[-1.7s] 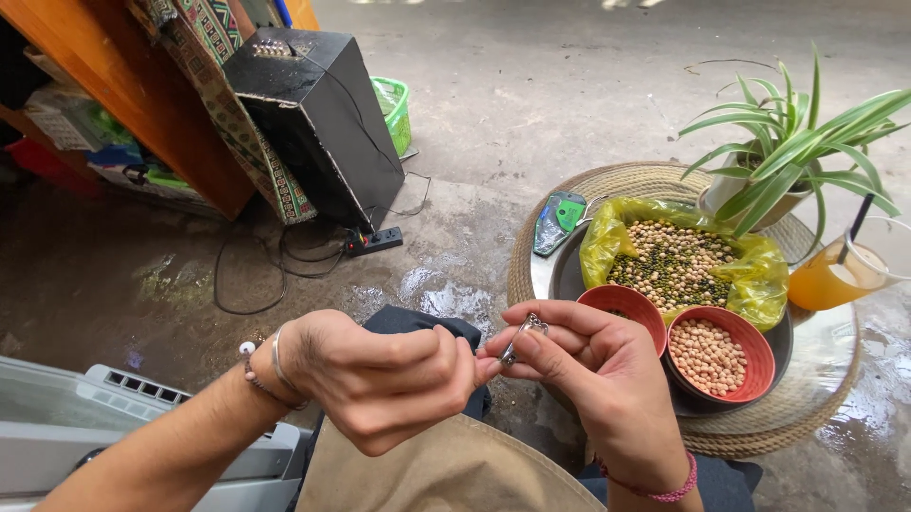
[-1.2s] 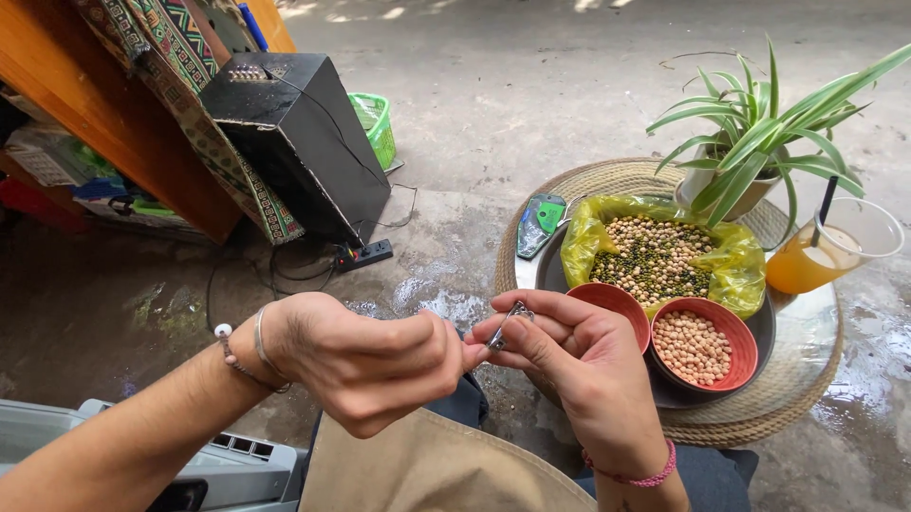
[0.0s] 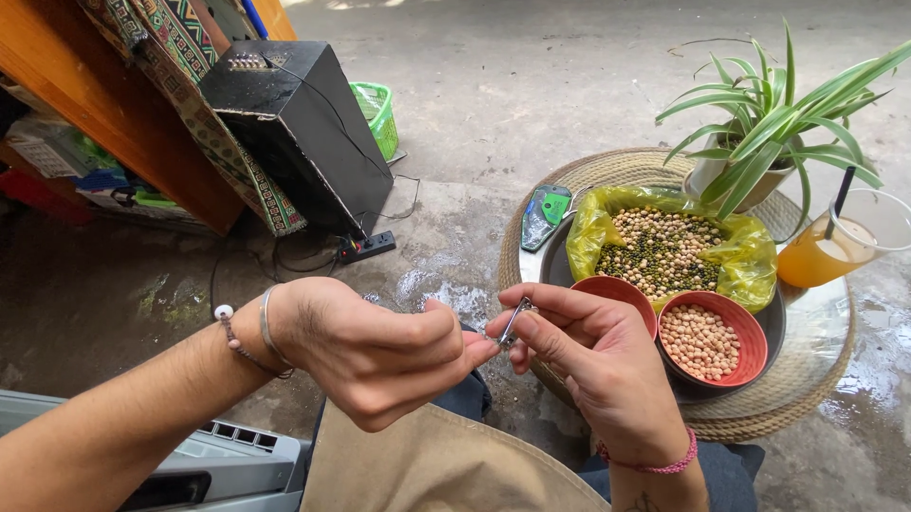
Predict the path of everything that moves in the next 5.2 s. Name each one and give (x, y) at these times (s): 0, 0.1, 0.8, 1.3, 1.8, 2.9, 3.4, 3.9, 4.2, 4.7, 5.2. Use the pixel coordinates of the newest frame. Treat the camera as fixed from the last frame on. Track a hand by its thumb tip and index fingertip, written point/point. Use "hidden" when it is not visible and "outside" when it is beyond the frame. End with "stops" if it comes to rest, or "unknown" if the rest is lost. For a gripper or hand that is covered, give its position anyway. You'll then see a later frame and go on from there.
silver nail clipper: (514, 321) (513, 323) (506, 325) (508, 323) (505, 328) (515, 296) (541, 299) (539, 307) (552, 301) (569, 288) (579, 291)
left hand: (453, 368)/(489, 339) (450, 373)/(487, 341) (439, 372)/(481, 341) (441, 368)/(482, 339) (444, 369)/(473, 334) (499, 330)/(475, 317) (464, 355)/(497, 333) (475, 367)/(506, 337) (505, 369)/(519, 339) (530, 371)/(539, 321) (540, 378)/(542, 323)
right hand: (518, 321)/(500, 300) (515, 322)/(499, 300) (504, 326)/(491, 306) (504, 324)/(495, 305) (502, 330)/(487, 306) (528, 294)/(510, 269) (562, 304)/(544, 268) (561, 314)/(545, 278) (574, 309)/(561, 277) (591, 291)/(579, 265) (603, 294)/(588, 268)

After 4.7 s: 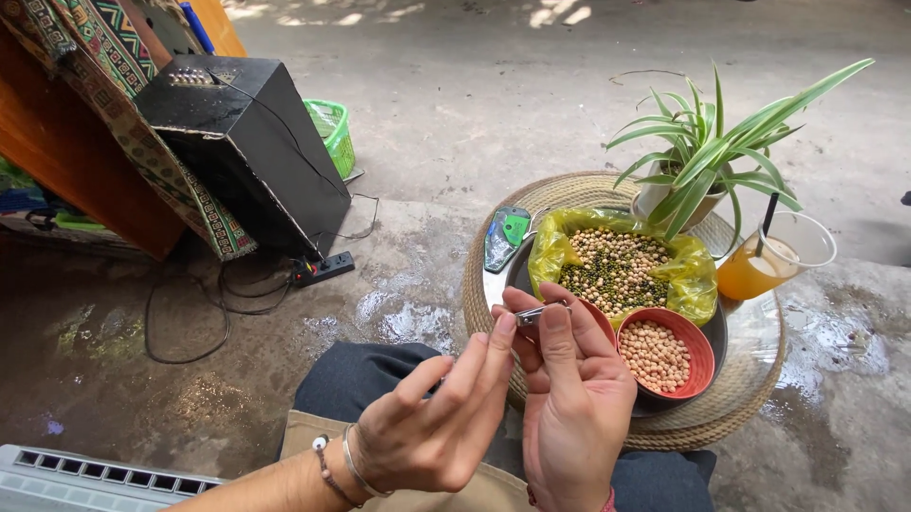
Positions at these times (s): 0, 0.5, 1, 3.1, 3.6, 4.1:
silver nail clipper: (535, 314) (546, 317) (541, 313) (553, 304) (544, 298) (510, 325)
left hand: (503, 407)/(509, 352) (515, 414)/(512, 354) (512, 416)/(510, 349) (501, 351)/(526, 327) (524, 352)/(527, 325) (505, 396)/(501, 348)
right hand: (556, 317)/(543, 290) (568, 320)/(553, 294) (562, 315)/(549, 292) (568, 297)/(561, 277) (561, 289)/(550, 268) (525, 309)/(509, 289)

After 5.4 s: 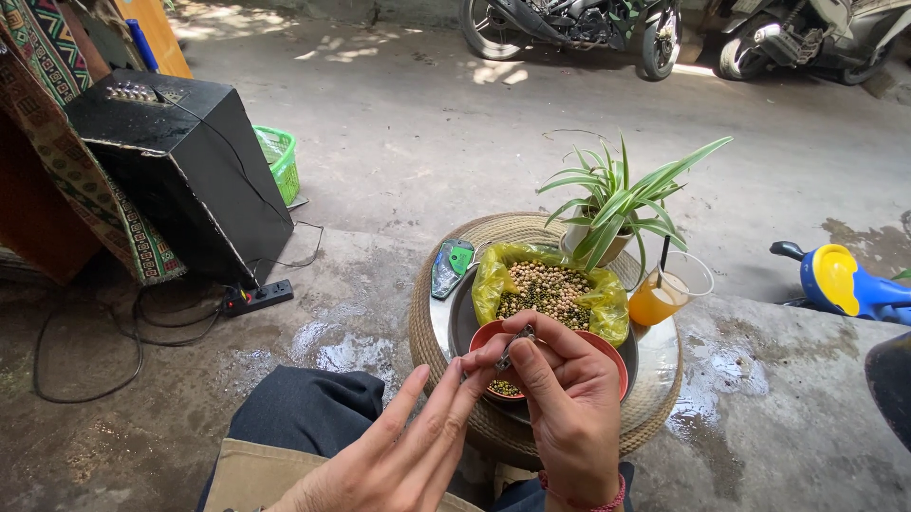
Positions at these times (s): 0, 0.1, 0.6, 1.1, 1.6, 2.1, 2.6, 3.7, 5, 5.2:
silver nail clipper: (512, 350) (513, 351) (534, 353) (538, 353) (532, 348) (531, 348) (527, 351) (517, 350) (512, 360) (513, 360)
left hand: (464, 458)/(475, 387) (465, 459)/(473, 388) (463, 462)/(498, 387) (445, 438)/(499, 376) (439, 425)/(489, 372) (439, 426)/(495, 373) (433, 416)/(495, 371) (418, 386)/(491, 372) (415, 385)/(488, 390) (417, 397)/(486, 388)
right hand: (520, 347)/(504, 324) (521, 346)/(506, 327) (547, 355)/(524, 324) (549, 354)/(533, 322) (542, 345)/(526, 322) (544, 346)/(526, 316) (538, 352)/(521, 319) (522, 347)/(504, 323) (509, 354)/(489, 336) (508, 361)/(490, 334)

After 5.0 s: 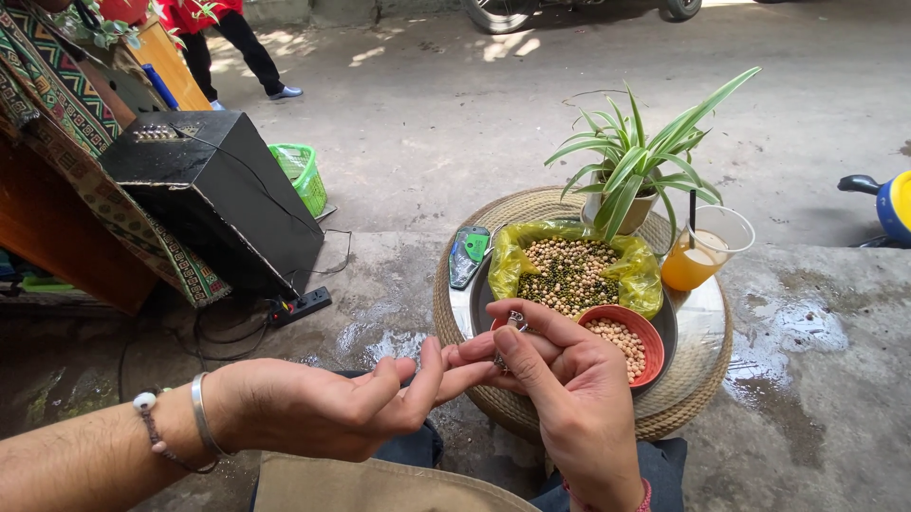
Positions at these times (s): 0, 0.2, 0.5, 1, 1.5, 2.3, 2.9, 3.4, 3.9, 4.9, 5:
silver nail clipper: (508, 341) (509, 341) (511, 342) (502, 342) (442, 311) hidden hidden hidden hidden outside outside
left hand: (411, 376)/(486, 374) (413, 387)/(483, 373) (417, 386)/(484, 362) (426, 385)/(499, 382) (416, 364)/(396, 377) (284, 389)/(285, 363) (215, 502)/(229, 461) outside outside outside outside
right hand: (502, 335)/(484, 318) (503, 342)/(485, 317) (503, 340)/(486, 318) (496, 331)/(487, 321) (432, 322)/(421, 298) (502, 428)/(487, 415) (774, 432)/(777, 438) unknown

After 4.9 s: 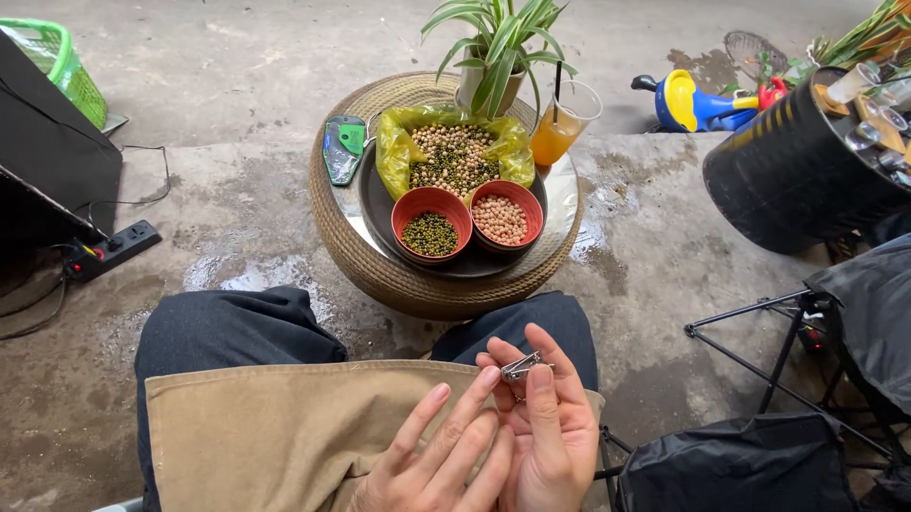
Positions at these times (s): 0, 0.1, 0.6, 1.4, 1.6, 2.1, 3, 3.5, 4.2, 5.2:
silver nail clipper: (520, 367) (519, 368) (521, 367) (519, 367) (520, 367) (524, 368) (558, 377) (560, 372) (545, 360) (532, 364)
left hand: (500, 449)/(505, 435) (505, 447)/(508, 435) (510, 447)/(515, 424) (517, 453)/(520, 411) (521, 458)/(527, 408) (524, 452)/(521, 420) (522, 456)/(527, 426) (525, 452)/(530, 419) (503, 441)/(512, 402) (460, 439)/(486, 402)
right hand: (544, 375)/(529, 336) (542, 375)/(531, 335) (541, 376)/(531, 339) (528, 373)/(519, 348) (529, 376)/(520, 350) (537, 374)/(524, 355) (577, 384)/(557, 361) (575, 381)/(558, 356) (562, 364)/(541, 341) (546, 363)/(525, 345)

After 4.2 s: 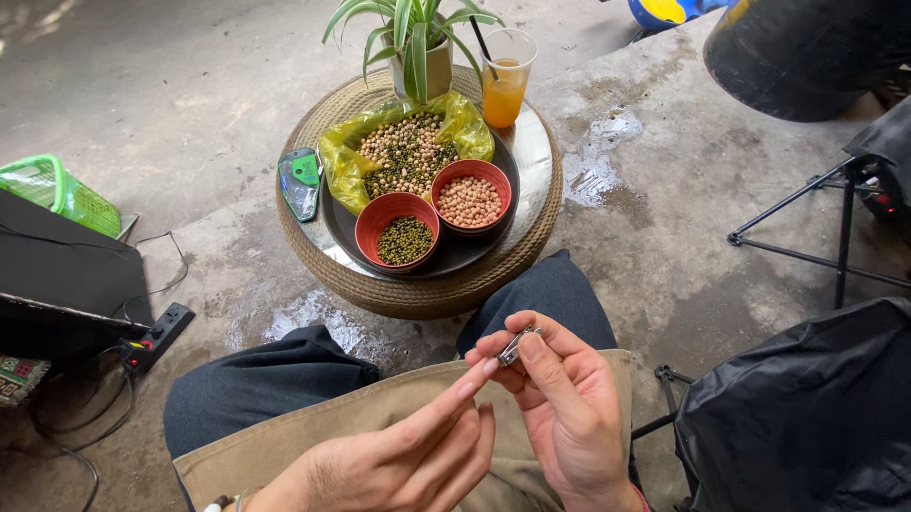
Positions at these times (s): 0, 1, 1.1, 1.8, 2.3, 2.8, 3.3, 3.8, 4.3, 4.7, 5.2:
silver nail clipper: (514, 347) (498, 356) (494, 358) (491, 364) (485, 368) (485, 378) (482, 386) (478, 388) (473, 392) stops
left hand: (471, 450)/(481, 404) (428, 459)/(453, 411) (411, 461)/(448, 417) (407, 479)/(435, 415) (387, 467)/(439, 413) (404, 477)/(425, 413) (417, 455)/(426, 398) (411, 456)/(405, 395) (408, 458)/(392, 405) (404, 465)/(388, 411) (396, 472)/(383, 414)
right hand: (530, 346)/(507, 327) (511, 351)/(489, 337) (508, 356)/(484, 337) (500, 359)/(481, 339) (499, 363)/(474, 341) (496, 375)/(475, 354) (491, 380)/(472, 364) (482, 388)/(462, 367) (472, 391)/(455, 376) (464, 395)/(448, 380) (466, 390)/(450, 383)

